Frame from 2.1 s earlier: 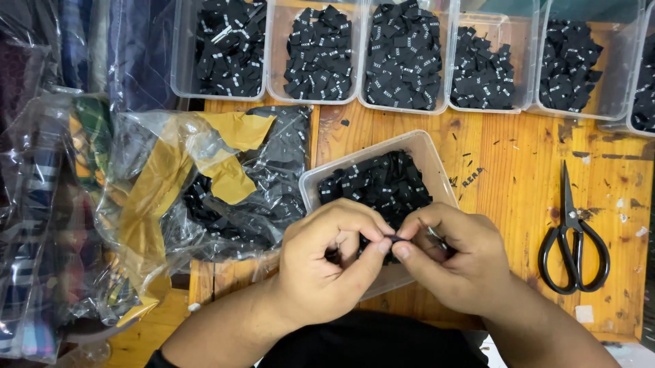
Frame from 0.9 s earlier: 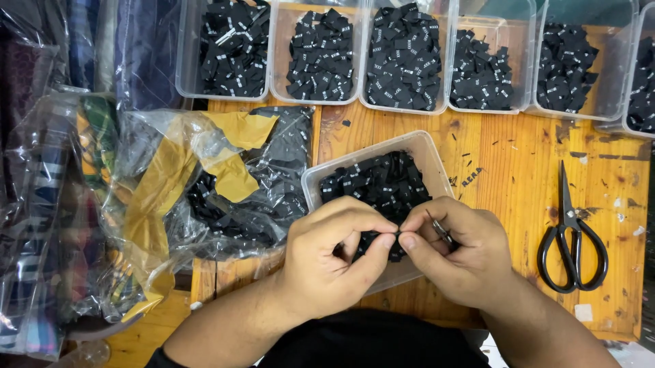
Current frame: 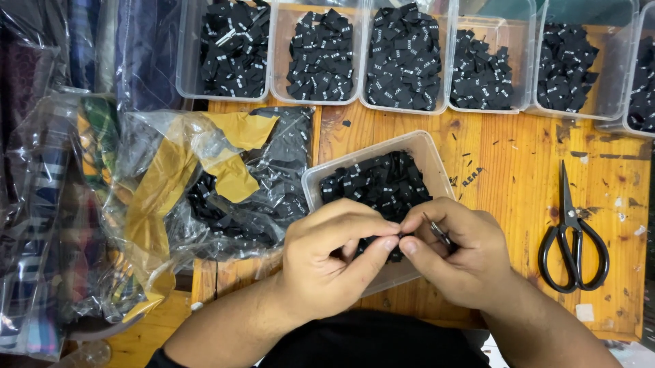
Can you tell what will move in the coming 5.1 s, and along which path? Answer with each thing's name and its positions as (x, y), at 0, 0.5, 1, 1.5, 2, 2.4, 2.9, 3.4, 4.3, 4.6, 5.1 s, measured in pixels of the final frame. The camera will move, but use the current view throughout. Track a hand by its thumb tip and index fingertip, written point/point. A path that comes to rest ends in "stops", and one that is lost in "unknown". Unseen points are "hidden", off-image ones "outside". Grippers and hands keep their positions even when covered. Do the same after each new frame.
small black thread snips: (440, 234) (440, 235) (432, 230) (424, 226) (419, 222) (413, 220) (410, 223) (410, 224) (400, 238) stops
small black fabric label: (401, 235) (397, 229) (390, 227) (389, 225) (387, 223) (384, 220) (384, 215) (377, 217) (363, 228) stops
left hand: (391, 237)/(398, 231) (386, 233)/(390, 219) (382, 231)/(385, 219) (381, 229)/(384, 217) (377, 226)/(381, 217) (373, 223)/(377, 218) (373, 219)/(375, 214) (364, 215)/(366, 212) (355, 228)/(362, 225) stops
right hand: (403, 241)/(404, 232) (405, 243)/(403, 229) (427, 238)/(398, 223) (426, 236)/(393, 223) (417, 233)/(394, 222) (413, 230)/(390, 230) (405, 231)/(388, 225) (401, 231)/(386, 227) (391, 252)/(381, 236) stops

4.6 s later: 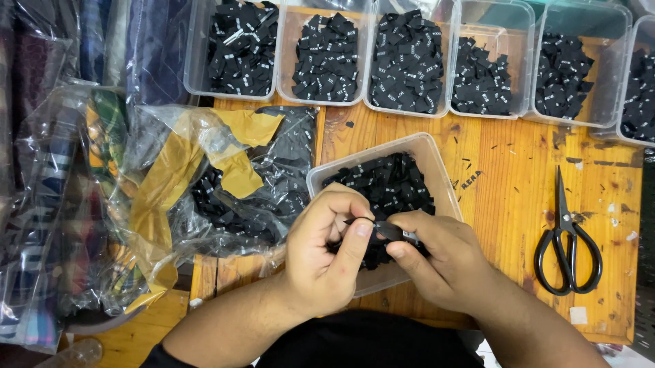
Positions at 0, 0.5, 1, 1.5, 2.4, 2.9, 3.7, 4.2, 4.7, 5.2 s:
small black thread snips: (404, 235) (405, 235) (406, 235) (422, 227) (450, 216) (460, 223) (455, 243) (461, 238) (479, 217) (476, 216)
small black fabric label: (370, 222) (372, 222) (375, 224) (396, 229) (403, 223) hidden hidden hidden hidden hidden
left hand: (362, 222)/(368, 218) (366, 223)/(371, 220) (369, 223)/(371, 220) (385, 231)/(391, 222) (393, 233)/(389, 218) (246, 95)/(253, 97) (375, 206)/(429, 151) (433, 234)/(454, 169) (433, 231)/(429, 199) (434, 225)/(434, 208)
right hand: (395, 247)/(386, 232) (395, 247)/(386, 233) (397, 245)/(385, 229) (410, 239)/(400, 223) (425, 218)/(417, 224) (434, 227)/(426, 205) (412, 242)/(413, 221) (421, 231)/(425, 235) (447, 215)/(435, 209) (438, 214)/(439, 212)

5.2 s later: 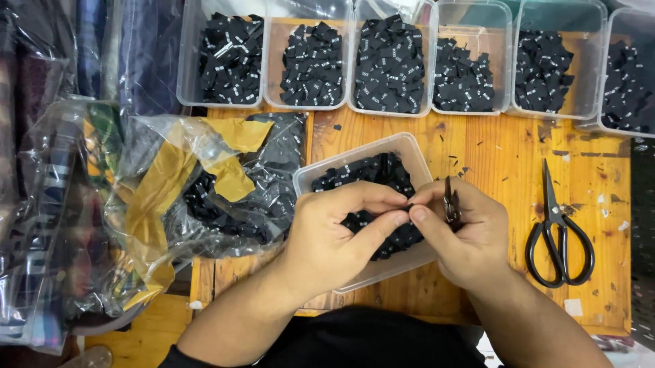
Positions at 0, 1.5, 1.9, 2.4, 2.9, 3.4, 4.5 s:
small black thread snips: (451, 206) (411, 212) (412, 216) (412, 220) (409, 226) stops
small black fabric label: (407, 206) (382, 190) (384, 198) (386, 205) (384, 210) stops
left hand: (405, 215)/(404, 199) (372, 187)/(378, 183) (376, 198)/(382, 193) (379, 202)/(385, 200) (379, 206)/(384, 208) (376, 208)/(379, 210) (376, 207)/(378, 213)
right hand: (416, 207)/(416, 205) (408, 221)/(393, 205) (406, 228)/(395, 212) (407, 232)/(393, 216) (401, 238)/(390, 220) (401, 234)/(394, 221) (397, 234)/(394, 225)

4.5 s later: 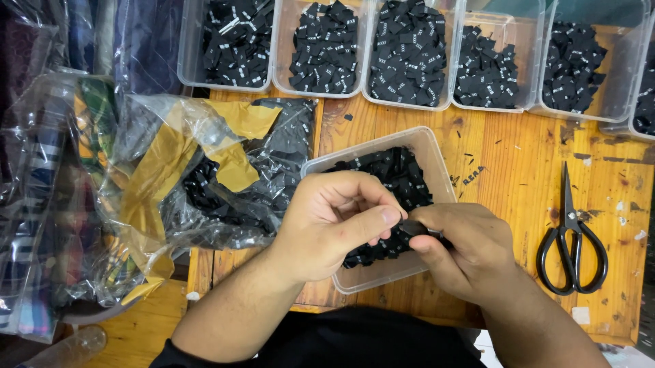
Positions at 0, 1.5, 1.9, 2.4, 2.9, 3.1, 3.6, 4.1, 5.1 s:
small black thread snips: (426, 232) (429, 217) stops
small black fabric label: (403, 219) (408, 206) (410, 207) (410, 207) stops
left hand: (396, 211)/(397, 218) (402, 206)/(407, 198) (405, 208)/(408, 200) (403, 207)/(407, 202) (406, 210)/(408, 202) (406, 209)/(408, 204) (407, 209)/(408, 204) (404, 209)/(406, 201) (409, 213)/(411, 205)
right hand: (416, 241)/(410, 229) (425, 230)/(415, 210) stops

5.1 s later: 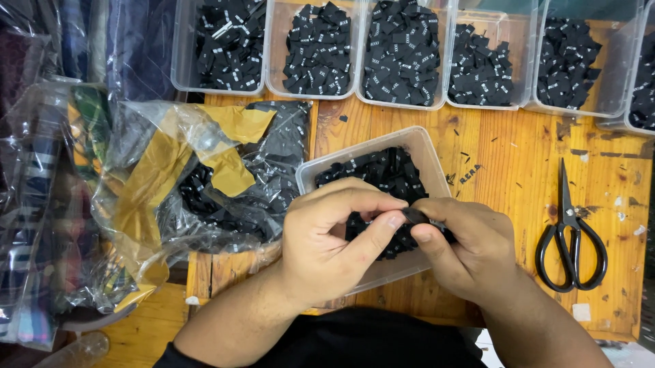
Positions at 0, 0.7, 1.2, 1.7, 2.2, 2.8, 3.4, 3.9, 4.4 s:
small black thread snips: (426, 220) (429, 219) (491, 185) (468, 204) (449, 219) (449, 217) (443, 220) (418, 217) (420, 217)
small black fabric label: (405, 211) (407, 211) (416, 193) (424, 177) (415, 220) (409, 212) (401, 205) (393, 202) (392, 206)
left hand: (400, 214)/(402, 206) (402, 216)/(403, 207) (385, 206)/(399, 210) (386, 227)/(421, 191) (415, 222)/(427, 209) (399, 210)/(401, 200) (396, 214)/(389, 207) (387, 212)/(370, 209) (391, 214)/(369, 209)
right hand: (417, 231)/(410, 212) (419, 228)/(410, 215) (480, 167)/(467, 171) (436, 209)/(430, 199) (417, 225)/(420, 227) (413, 224)/(412, 214) (430, 230)/(411, 209) (417, 231)/(399, 212) (417, 232)/(404, 211)

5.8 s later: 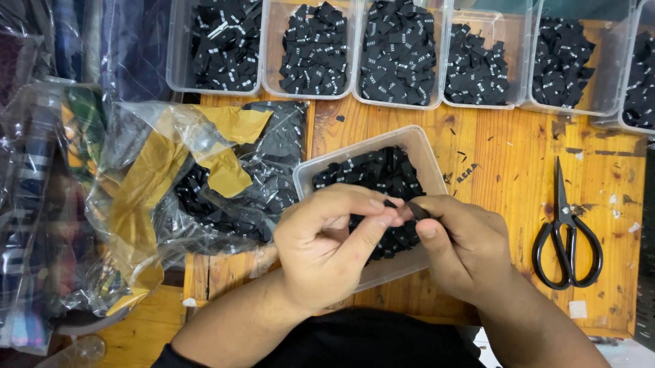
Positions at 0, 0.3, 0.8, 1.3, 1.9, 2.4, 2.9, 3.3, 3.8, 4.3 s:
small black thread snips: (424, 215) (431, 208) (491, 179) (483, 177) (604, 273) (622, 366) (587, 239) (553, 209) stops
small black fabric label: (390, 204) (392, 192) (387, 184) (383, 183) (393, 183) (296, 126) hidden hidden hidden hidden
left hand: (391, 214)/(382, 210) (381, 199)/(392, 188) (367, 202)/(387, 168) (366, 200)/(384, 168) (381, 196)/(394, 167) (285, 139)/(285, 113) (237, 113)/(243, 93) (222, 99)/(210, 69) (311, 159)/(318, 158) (306, 208)/(315, 204)
right hand: (422, 225)/(404, 209) (431, 223)/(411, 204) (514, 177)/(522, 157) (472, 185)/(516, 152) (591, 247)/(570, 265) outside (613, 269)/(584, 243) (554, 237)/(555, 197) (552, 215)/(549, 198) (533, 208)/(546, 201)

